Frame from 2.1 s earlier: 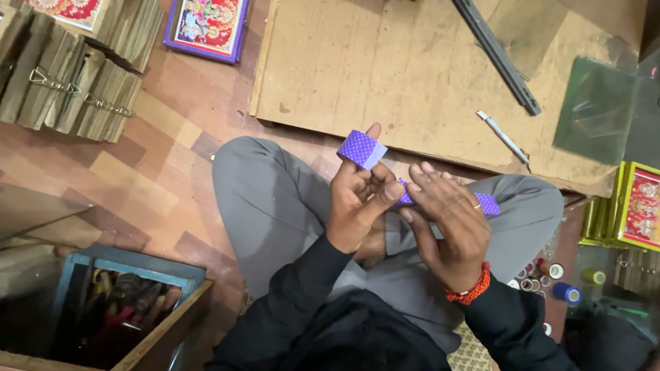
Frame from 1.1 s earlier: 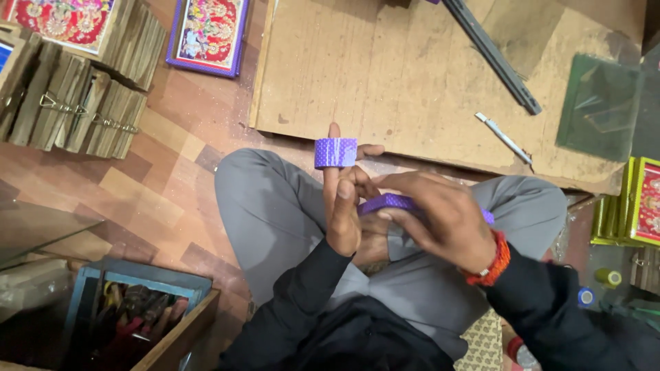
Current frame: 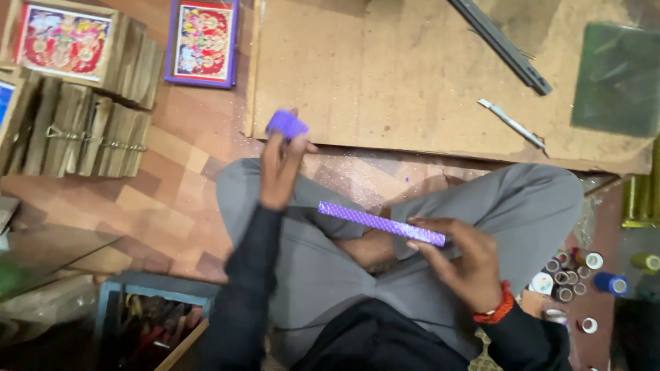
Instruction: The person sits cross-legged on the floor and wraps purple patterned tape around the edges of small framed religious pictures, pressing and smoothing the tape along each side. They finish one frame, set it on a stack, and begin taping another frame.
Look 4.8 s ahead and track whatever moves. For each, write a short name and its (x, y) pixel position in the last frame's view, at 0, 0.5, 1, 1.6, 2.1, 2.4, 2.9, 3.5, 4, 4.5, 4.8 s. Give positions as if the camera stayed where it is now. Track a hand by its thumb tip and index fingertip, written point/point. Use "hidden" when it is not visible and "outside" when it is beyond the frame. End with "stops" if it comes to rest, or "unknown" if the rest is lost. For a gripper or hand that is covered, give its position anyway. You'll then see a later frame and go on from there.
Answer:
purple dotted tape roll: (286, 126) (277, 98) stops
purple-edged picture frame: (382, 224) (378, 240) (211, 65) (204, 45) stops
wooden frame with red deity picture: (64, 43) (64, 43) (64, 43) (64, 43) outside (340, 27) (361, 109) (375, 117) (376, 118) stops
clear glass pane: (617, 79) (617, 79) (617, 79) (617, 79) (617, 79) (617, 79) (628, 77) (605, 47) (375, 116) stops
left hand: (306, 137)/(292, 110) (284, 156)/(286, 132) (191, 102)/(176, 102) (166, 49)/(119, 21) outside (287, 46)/(277, 45) (308, 113)/(319, 103) (295, 114)/(288, 91) (328, 152)/(320, 120) (326, 157)/(329, 144) (331, 158)/(331, 141)
right hand: (413, 240)/(420, 222) (406, 238)/(406, 221) (390, 131)/(388, 102) (473, 111)/(461, 97) (468, 116)/(463, 99) (512, 112)/(517, 90) (593, 131)/(600, 125) (634, 78)/(641, 59) (428, 120)/(435, 105) (421, 167)/(419, 154) (416, 167)/(420, 149)

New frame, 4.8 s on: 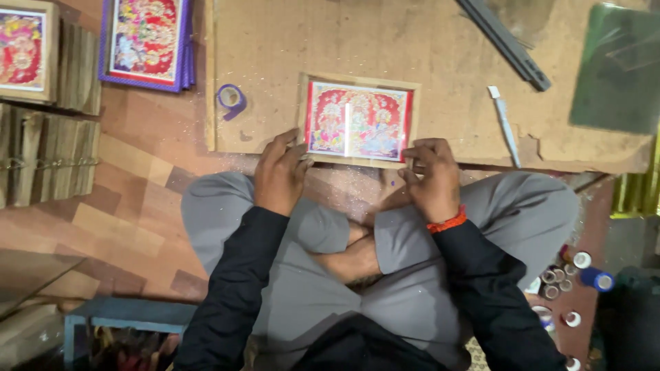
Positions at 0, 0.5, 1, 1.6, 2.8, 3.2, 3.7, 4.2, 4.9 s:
purple dotted tape roll: (230, 98) (230, 98) (230, 98) (230, 98) (388, 204) (388, 198) (387, 202) (387, 198) (375, 181)
wooden frame with red deity picture: (358, 122) (348, 113) stops
clear glass pane: (358, 122) (348, 114) (344, 115) (344, 115) (345, 114) (345, 114) (345, 114) (345, 114) hidden
left hand: (307, 164)/(306, 147) (292, 144)/(289, 120) (294, 144)/(284, 119) (279, 138)/(270, 114) (265, 127)/(261, 131) (272, 122)/(265, 128) stops
right hand: (402, 171)/(406, 151) (421, 141)/(418, 118) (413, 125)/(414, 119) (411, 126)/(408, 113) (391, 220)/(386, 193) (389, 212)/(380, 181) (391, 214)/(376, 181) (392, 211)/(379, 182) (374, 172)/(363, 141)

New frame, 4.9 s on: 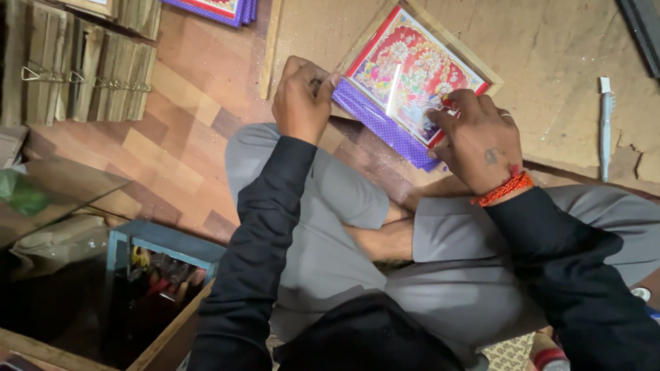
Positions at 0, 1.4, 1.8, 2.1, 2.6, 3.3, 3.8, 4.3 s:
purple dotted tape roll: (431, 162) (434, 167) (435, 165) (441, 167) hidden hidden hidden (450, 165)
wooden frame with red deity picture: (415, 82) (420, 84) (416, 94) (416, 100) (415, 99) (437, 93) (436, 96) (420, 98)
left hand: (335, 77)/(325, 85) (386, 118)/(382, 66) (346, 109)/(345, 78) (346, 129)/(352, 98) (342, 127)/(355, 100) (336, 124)/(361, 106) (343, 124)/(348, 114) (338, 118)/(358, 100)
right hand: (434, 152)/(431, 115) (436, 157)/(431, 115) (435, 157)/(435, 123) (437, 163)/(436, 128) (444, 165)/(439, 127) (369, 139)/(364, 93) (358, 120)/(343, 61) (452, 172)/(427, 121)

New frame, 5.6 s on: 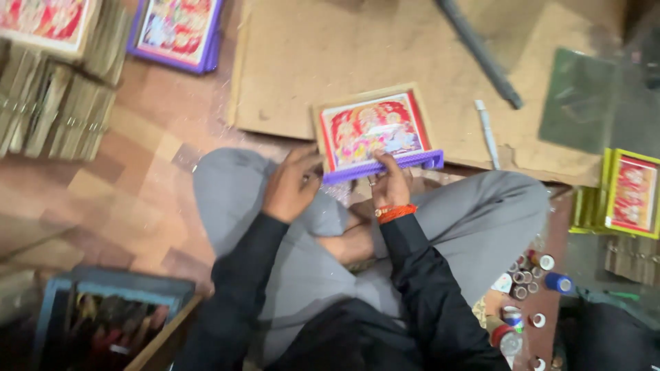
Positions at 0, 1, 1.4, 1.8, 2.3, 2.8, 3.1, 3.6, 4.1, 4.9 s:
purple dotted tape roll: (434, 160) (370, 139) (356, 141) (356, 145) (340, 144) (314, 123) (307, 125) (307, 131) (294, 134) (317, 71)
wooden frame with red deity picture: (373, 132) (426, 189) (423, 190) (498, 222) (417, 190) (405, 174) (402, 182) (401, 189) (401, 179) (420, 179)
left hand: (314, 177)/(321, 152) (368, 172)/(372, 123) (398, 190)/(353, 111) (407, 191)/(353, 112) (396, 189)/(334, 113) (369, 162)/(312, 98) (345, 167)/(307, 100) (338, 168)/(312, 110) (336, 171)/(295, 111) (337, 92)/(317, 36)
right hand: (380, 154)/(385, 148) (437, 211)/(450, 193) (442, 216)/(444, 186) (413, 190)/(428, 159) (440, 209)/(443, 185) (475, 218)/(495, 202) (486, 243)/(491, 216) (476, 249)/(510, 246) (487, 225)/(529, 257) (430, 190)/(445, 178)

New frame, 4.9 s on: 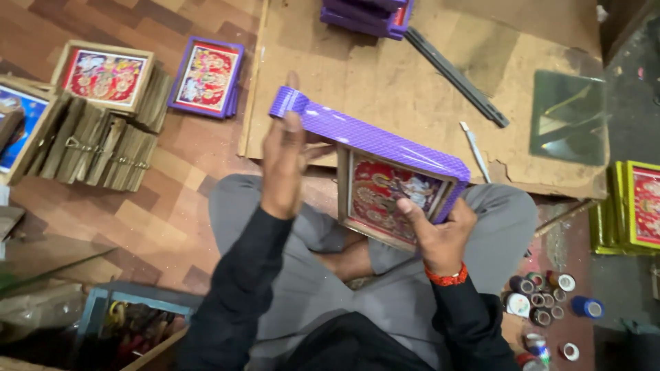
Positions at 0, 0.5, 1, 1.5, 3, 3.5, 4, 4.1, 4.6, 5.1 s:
purple dotted tape roll: (289, 103) (299, 118) (332, 140) (332, 140) (335, 180) (334, 187) (330, 168) (357, 173) (285, 152) (274, 146)
wooden frame with red deity picture: (397, 191) (394, 196) (397, 202) (388, 202) (397, 214) (395, 223) (406, 221) (418, 222) (388, 207) (352, 197)
left hand: (298, 115)/(292, 79) (350, 137)/(297, 88) (376, 152)/(329, 112) (372, 153)/(325, 111) (378, 192)/(333, 147) (382, 203)/(335, 154) (379, 183)/(336, 139) (402, 199)/(367, 149) (288, 159)/(285, 137) (306, 155)/(272, 124)
right hand: (405, 199)/(421, 189) (408, 205)/(424, 192) (459, 185)/(450, 181) (416, 201)/(404, 155) (418, 233)/(429, 203) (391, 233)/(387, 201) (429, 245)/(446, 229) (420, 240)/(435, 216) (437, 203)/(439, 199) (404, 203)/(403, 197)

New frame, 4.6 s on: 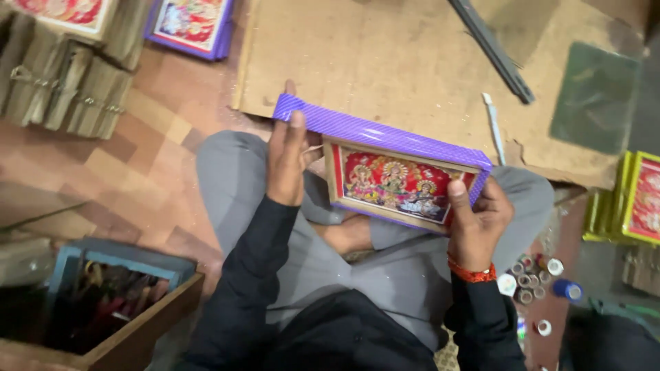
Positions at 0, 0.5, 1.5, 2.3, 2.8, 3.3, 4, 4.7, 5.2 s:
purple dotted tape roll: (289, 108) (276, 100) (294, 101) (279, 61) (269, 54) (266, 51) (266, 52) (273, 81) (274, 89)
wooden frame with red deity picture: (400, 182) (360, 167) (360, 171) (371, 126) (364, 91) (339, 85) (360, 92) (369, 109) (361, 113)
left hand: (294, 118)/(289, 90) (313, 115)/(274, 73) (328, 117)/(294, 75) (335, 86)/(278, 29) (314, 54)/(261, 25) (306, 52)/(256, 21) (311, 52)/(260, 20) (315, 83)/(264, 51) (316, 91)/(265, 56)
right hand: (457, 183)/(456, 179) (416, 179)/(414, 171) (416, 182)/(401, 136) (389, 109)/(396, 107) (373, 83)/(376, 76) (351, 92)/(326, 57) (502, 125)/(514, 107) (473, 115)/(491, 81) (421, 89)/(426, 55)

